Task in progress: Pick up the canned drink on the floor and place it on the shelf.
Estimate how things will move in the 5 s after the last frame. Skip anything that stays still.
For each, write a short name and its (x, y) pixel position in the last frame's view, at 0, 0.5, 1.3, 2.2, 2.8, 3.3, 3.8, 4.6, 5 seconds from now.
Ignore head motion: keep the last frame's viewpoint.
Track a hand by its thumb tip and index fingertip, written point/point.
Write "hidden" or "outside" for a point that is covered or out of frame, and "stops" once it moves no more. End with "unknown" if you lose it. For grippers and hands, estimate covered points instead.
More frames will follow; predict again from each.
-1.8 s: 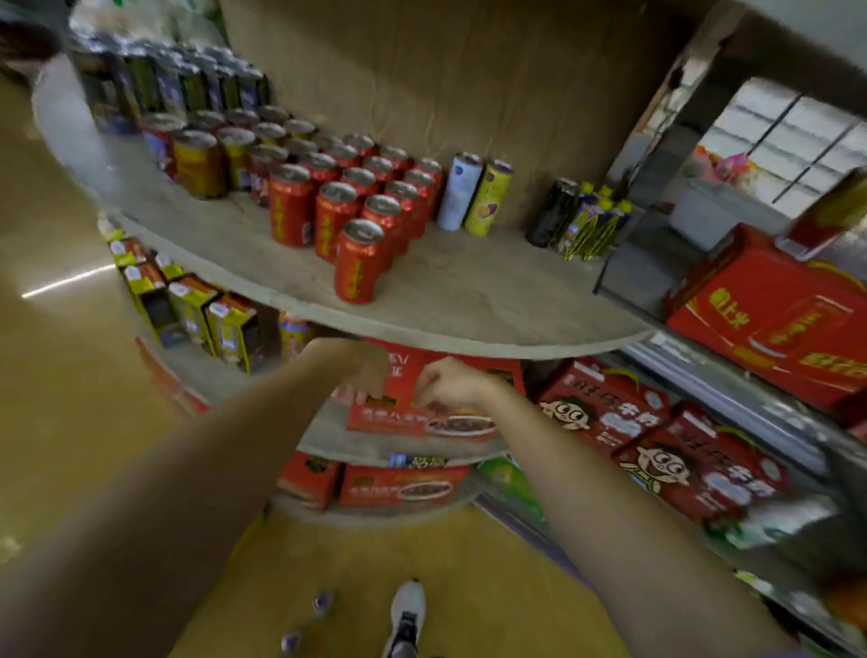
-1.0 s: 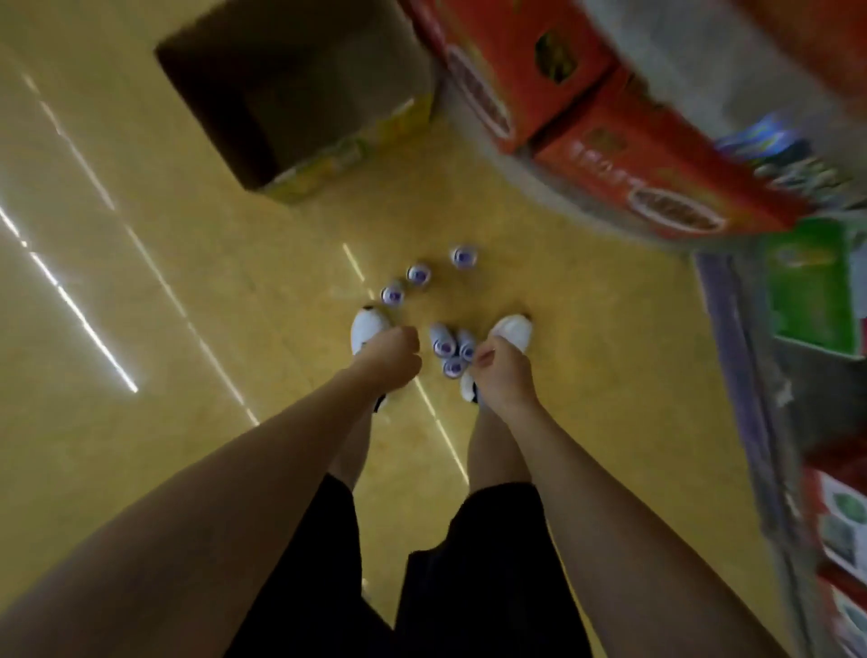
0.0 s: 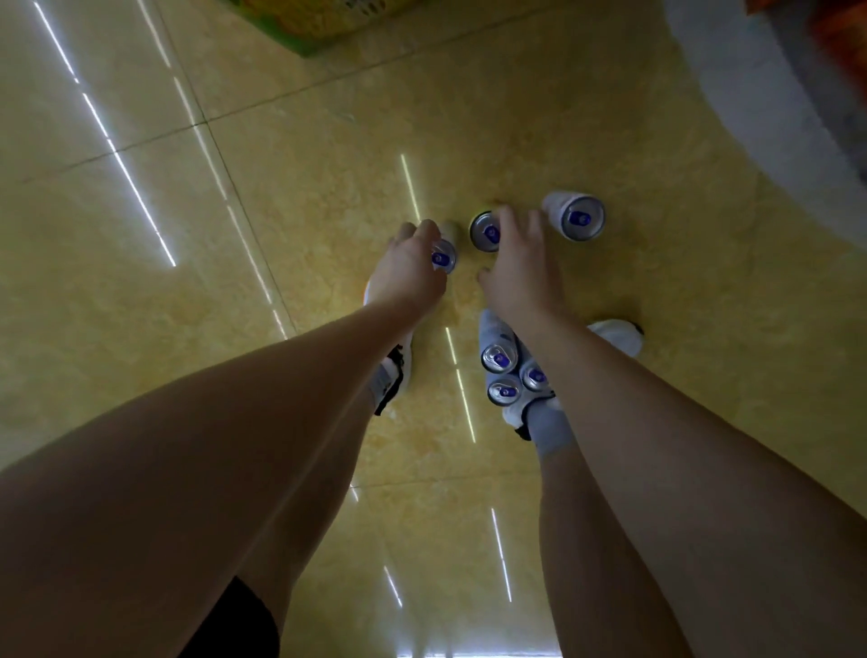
yellow RIO Light can: (486, 231) (479, 251) hidden hidden hidden hidden hidden hidden hidden
right hand: (486, 270)/(493, 224) (496, 264)/(477, 232) unknown

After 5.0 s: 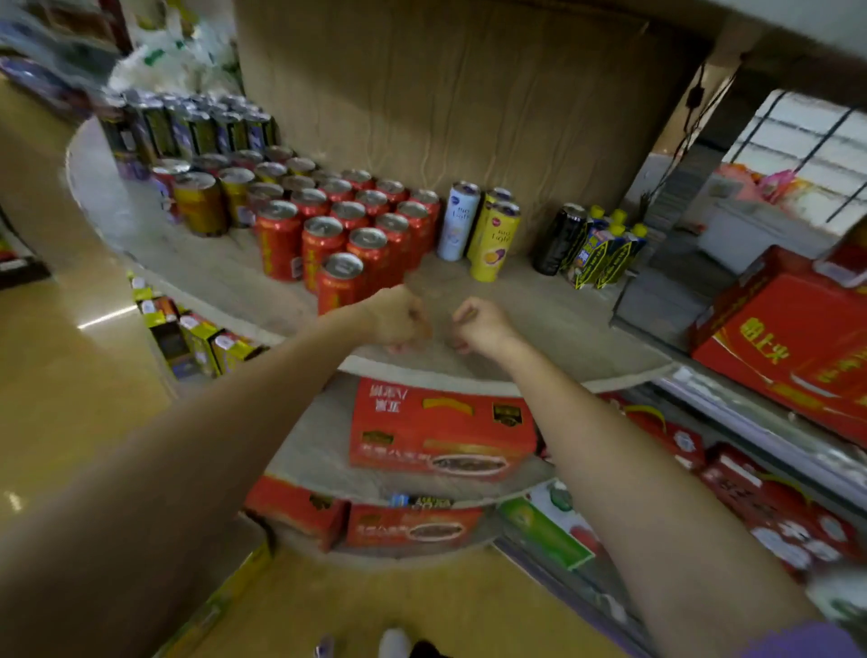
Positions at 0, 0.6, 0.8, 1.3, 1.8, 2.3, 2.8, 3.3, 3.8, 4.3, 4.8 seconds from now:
white and pink RIO can: outside outside outside outside outside outside (243, 631) (211, 456) (354, 311) (499, 306) (545, 267)
right hand: (460, 334)/(454, 324) (271, 561)/(277, 562) (262, 626)/(264, 626) outside outside outside (248, 648)/(250, 613) (199, 478)/(205, 429) (363, 384)/(377, 339) (484, 352)/(497, 316) (530, 298)/(544, 275)

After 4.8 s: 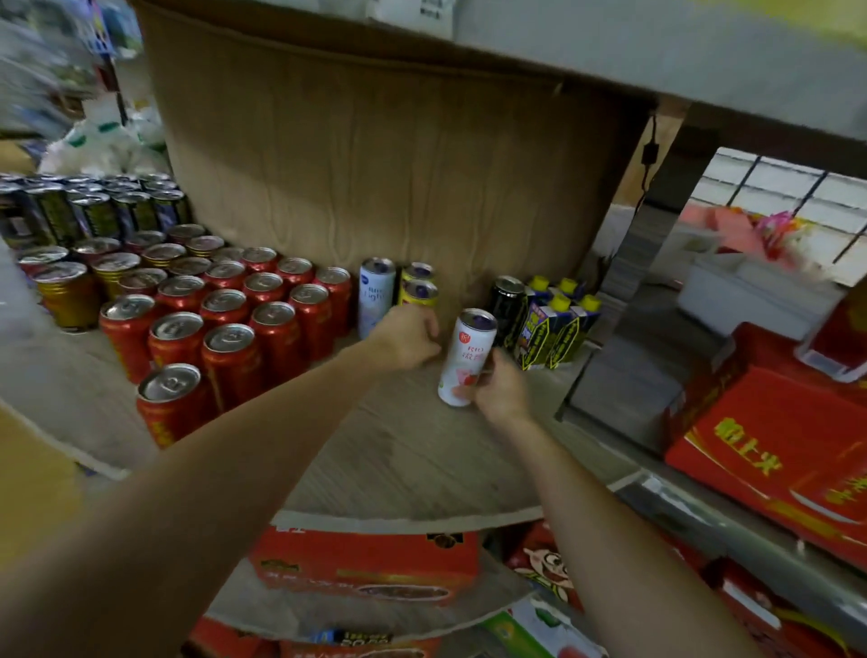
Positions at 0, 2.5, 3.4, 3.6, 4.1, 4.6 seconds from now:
left hand: (435, 348)/(434, 340) outside outside outside outside outside
right hand: (450, 396)/(470, 366) outside outside outside outside outside

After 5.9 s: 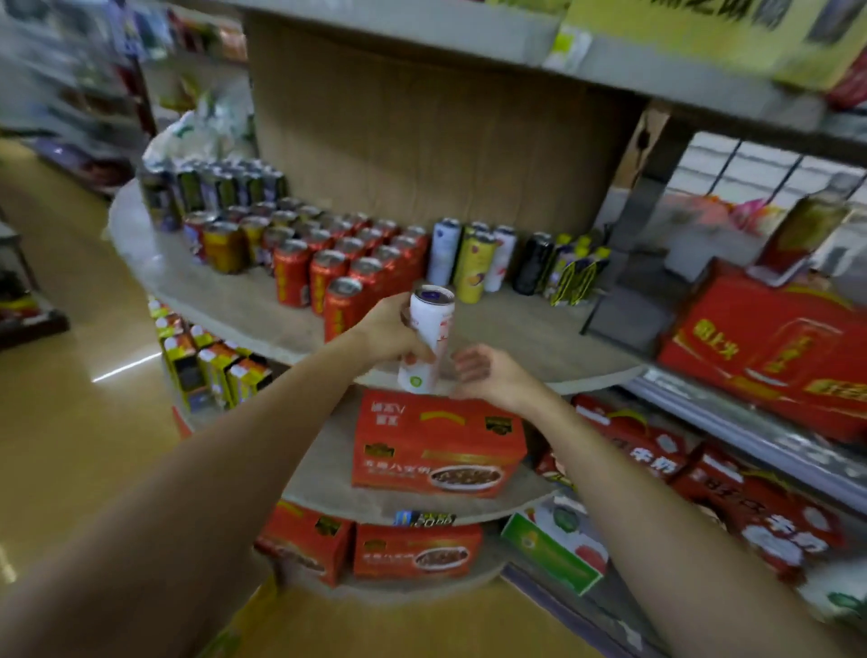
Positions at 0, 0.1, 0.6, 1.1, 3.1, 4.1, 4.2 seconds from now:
white and pink RIO can: (427, 339) (451, 318) (516, 284) (508, 276) hidden hidden hidden
left hand: (425, 367)/(427, 327) (466, 339)/(453, 299) (530, 284)/(510, 271) (489, 287)/(480, 290) (415, 636)/(417, 633) outside outside
right hand: (453, 401)/(456, 366) (457, 380)/(466, 350) (494, 315)/(513, 310) (494, 300)/(511, 293) outside/(475, 651) outside outside

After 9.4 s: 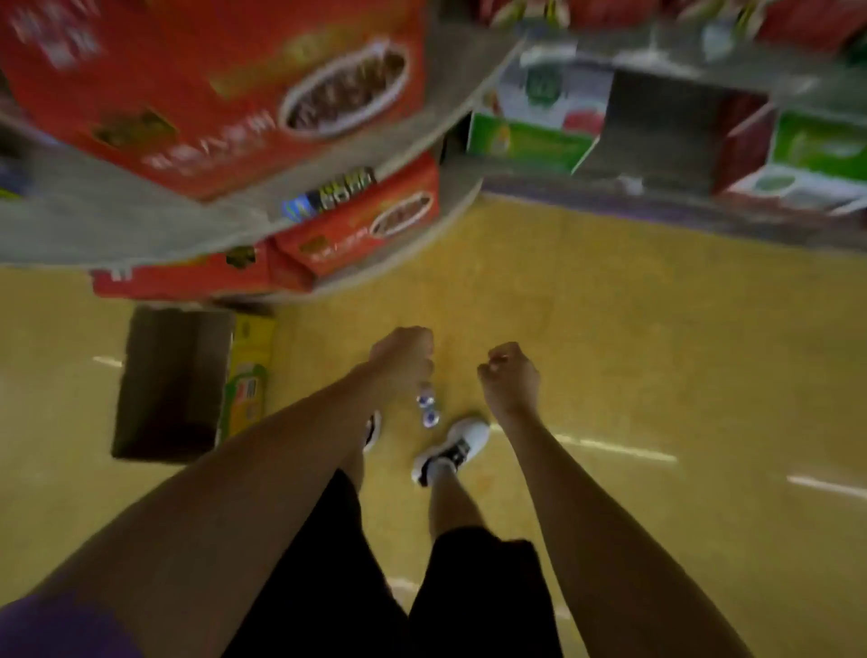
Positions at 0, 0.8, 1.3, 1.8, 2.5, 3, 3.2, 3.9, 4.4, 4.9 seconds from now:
light blue RIO can: (425, 397) (425, 397) (429, 396) (415, 368) (459, 289) outside hidden hidden hidden hidden
left hand: (426, 367)/(425, 359) (409, 409)/(419, 391) (427, 400)/(435, 391) (420, 384)/(415, 364) (469, 275)/(454, 257) unknown
right hand: (485, 372)/(489, 360) (442, 411)/(440, 403) (443, 407)/(437, 400) (432, 391)/(429, 380) (455, 328)/(469, 284) outside unknown

